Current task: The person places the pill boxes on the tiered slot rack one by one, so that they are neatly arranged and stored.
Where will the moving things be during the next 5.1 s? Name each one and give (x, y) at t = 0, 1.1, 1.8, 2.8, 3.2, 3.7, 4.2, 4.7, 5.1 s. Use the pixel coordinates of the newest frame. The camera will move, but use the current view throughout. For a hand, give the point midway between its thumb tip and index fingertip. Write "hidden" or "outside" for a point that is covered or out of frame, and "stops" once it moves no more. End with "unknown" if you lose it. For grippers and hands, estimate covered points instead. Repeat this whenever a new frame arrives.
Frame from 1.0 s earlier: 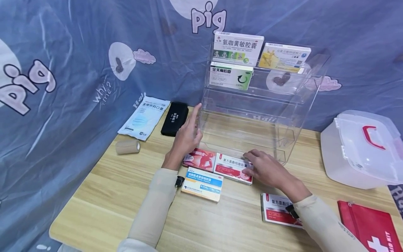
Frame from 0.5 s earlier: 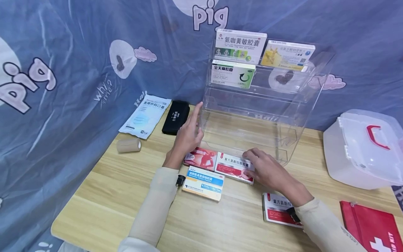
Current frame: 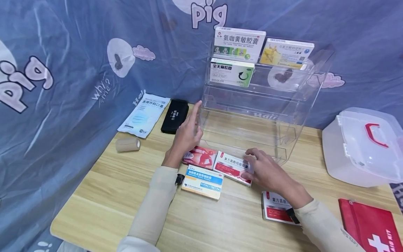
white and red pill box: (233, 168) (234, 172) (239, 170) (285, 95) (296, 66) (294, 60) (276, 79) stops
right hand: (247, 168) (250, 172) (258, 170) (318, 92) (331, 62) (327, 53) (309, 69) (308, 71) (312, 70)

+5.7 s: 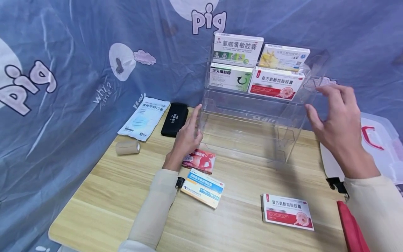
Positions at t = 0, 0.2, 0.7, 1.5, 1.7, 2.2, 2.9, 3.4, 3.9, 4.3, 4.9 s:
white and red pill box: (288, 212) (288, 212) (288, 212) (287, 211) (287, 211) (286, 212) (279, 200) (286, 176) (285, 136) (275, 103) (245, 105)
right hand: (320, 96) (325, 112) (314, 145) (297, 207) (295, 212) (292, 216) (297, 201) (313, 178) (313, 140) (302, 106) (274, 100)

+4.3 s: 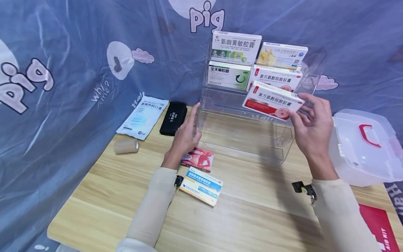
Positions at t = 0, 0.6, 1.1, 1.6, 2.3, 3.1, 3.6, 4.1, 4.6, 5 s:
white and red pill box: (273, 102) (244, 104) (225, 101) stops
white, blue and orange pill box: (201, 186) (201, 186) (201, 186) (201, 186) (201, 186) (202, 187) (202, 187) (204, 191) (207, 198) (213, 192)
right hand: (300, 104) (272, 99) (250, 98) (251, 101) (247, 133) (219, 184) (217, 191) (220, 194) (222, 196) (230, 186)

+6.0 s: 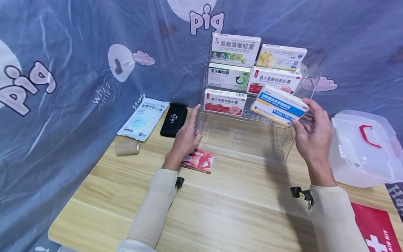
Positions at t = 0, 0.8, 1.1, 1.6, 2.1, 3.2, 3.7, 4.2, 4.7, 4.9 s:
white, blue and orange pill box: (280, 106) (267, 106) stops
small red pill box: (198, 161) (198, 161) (198, 161) (198, 161) (198, 161) (197, 160) (199, 163) (207, 166) (211, 166) (212, 167)
right hand: (304, 110) (292, 101) (288, 103) (291, 104) (254, 134) (204, 163) (206, 168) (217, 169) (222, 170) (222, 170)

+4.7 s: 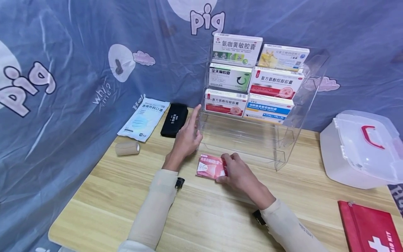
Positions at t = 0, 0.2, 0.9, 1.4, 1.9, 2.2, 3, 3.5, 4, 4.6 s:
small red pill box: (212, 167) (213, 168) (215, 170) (218, 165) (233, 147) (247, 131) (233, 127) (221, 124) (218, 123) (218, 124)
right hand: (223, 170) (223, 170) (225, 170) (233, 162) (250, 147) (267, 131) (253, 124) (240, 123) (236, 122) (241, 126)

